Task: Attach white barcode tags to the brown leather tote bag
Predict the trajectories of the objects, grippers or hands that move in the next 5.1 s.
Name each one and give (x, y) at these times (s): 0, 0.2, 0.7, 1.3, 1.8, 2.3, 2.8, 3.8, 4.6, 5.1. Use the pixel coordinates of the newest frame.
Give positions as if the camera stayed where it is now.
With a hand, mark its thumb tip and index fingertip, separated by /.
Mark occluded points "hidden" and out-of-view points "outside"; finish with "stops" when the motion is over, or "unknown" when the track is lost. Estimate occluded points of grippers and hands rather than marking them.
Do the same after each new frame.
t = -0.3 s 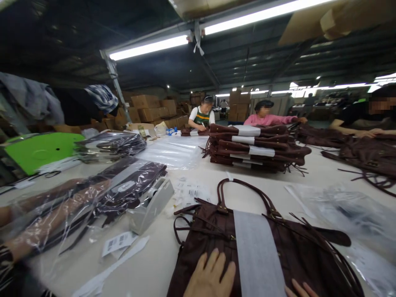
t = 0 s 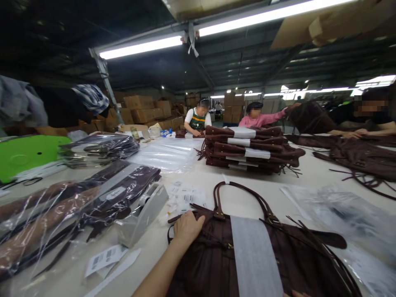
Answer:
brown leather tote bag: (255, 259) (257, 258) (257, 254) (249, 240) stops
bundle of white barcode tags: (187, 198) (187, 198) (187, 198) (187, 196) (187, 194) (181, 187) (182, 187) (175, 191) (172, 190) (176, 189)
left hand: (201, 217)/(195, 219) (198, 217)/(198, 221) (199, 217)/(196, 214) (169, 208)/(169, 204) (172, 195)/(170, 196) (168, 183)/(167, 186) (170, 193)/(169, 198) (169, 196)/(168, 186) (170, 199)/(173, 200) (171, 201)/(172, 202)

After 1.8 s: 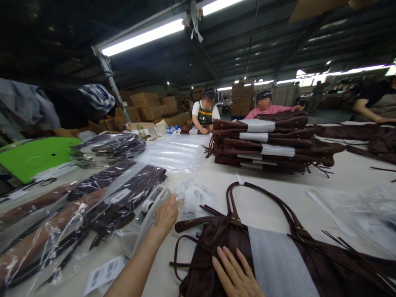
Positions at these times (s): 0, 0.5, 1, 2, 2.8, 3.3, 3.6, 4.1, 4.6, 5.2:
bundle of white barcode tags: (194, 198) (187, 191) (188, 193) (181, 199) (179, 196) (183, 195) (184, 194) (190, 197) (190, 198) (191, 203)
long white barcode tag: hidden hidden hidden hidden hidden hidden hidden (197, 212) (197, 213) (287, 263)
left hand: (177, 200)/(175, 201) (172, 188)/(171, 191) (174, 200)/(173, 205) (173, 204)/(171, 191) (174, 207)/(177, 208) (175, 209)/(177, 209) (179, 209)/(181, 211) (178, 215)/(180, 218) (178, 213)/(180, 217) (178, 209)/(181, 208)
right hand: (218, 287)/(213, 259) (219, 237)/(214, 227) (200, 193)/(197, 189) (194, 204)/(187, 201) (188, 211)/(185, 214) (184, 211)/(186, 217) (191, 208)/(193, 214) (211, 211)/(212, 221) (192, 236)/(190, 243) (275, 228)/(273, 237)

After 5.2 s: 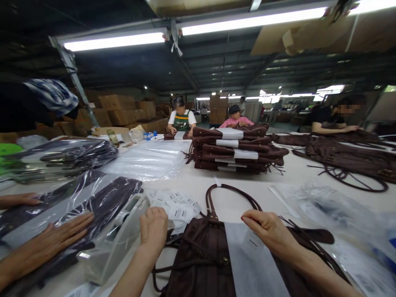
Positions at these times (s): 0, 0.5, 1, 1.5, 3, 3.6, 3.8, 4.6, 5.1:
brown leather tote bag: (252, 261) (251, 261) (247, 240) (247, 242) (252, 252) stops
long white barcode tag: (252, 243) (257, 256) hidden hidden (223, 254) (222, 250) (222, 251) (222, 255) (223, 251)
left hand: (158, 216)/(162, 216) (215, 217)/(216, 219) (214, 223)/(220, 222) (211, 217)/(210, 221) (215, 231)/(221, 234) (211, 237)/(218, 234) (211, 237)/(217, 236) (220, 232)/(225, 223) (215, 236)/(219, 239)
right hand: (244, 216)/(243, 225) (250, 235)/(250, 246) (230, 228)/(227, 232) (234, 235)/(230, 236) (225, 240)/(224, 244) (223, 238)/(219, 239) (216, 235)/(215, 239) (218, 235)/(215, 237) (221, 228)/(221, 236)

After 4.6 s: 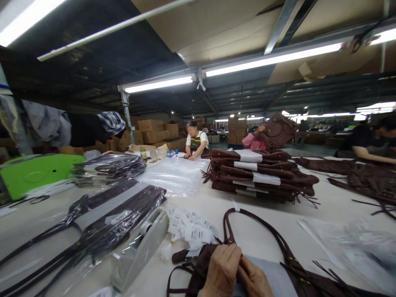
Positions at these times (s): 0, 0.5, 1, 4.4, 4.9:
left hand: (238, 259)/(243, 251) (232, 265)/(237, 271) (232, 268)/(236, 273) unknown
right hand: (236, 264)/(232, 267) (239, 257)/(239, 268) (238, 259)/(240, 270) unknown

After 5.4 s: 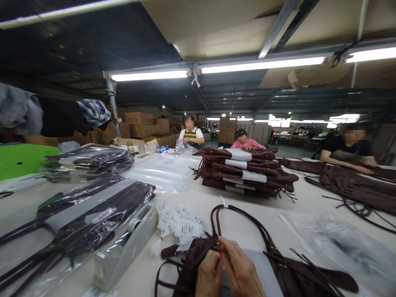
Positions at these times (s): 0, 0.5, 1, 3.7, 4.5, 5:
glossy white tag with ribbon loop: hidden hidden hidden (367, 296) (277, 293) (264, 277)
right hand: (226, 253)/(219, 238) (229, 261)/(223, 256) (229, 267)/(223, 261) outside/(326, 259) outside/(252, 267) unknown

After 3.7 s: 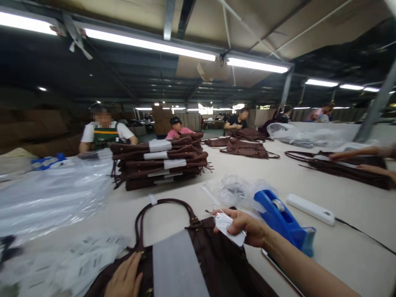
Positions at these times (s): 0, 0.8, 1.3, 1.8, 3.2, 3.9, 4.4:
glossy white tag with ribbon loop: (230, 229) (179, 275) (172, 267) hidden hidden outside hidden
right hand: (234, 235)/(214, 216) (179, 290)/(158, 268) unknown

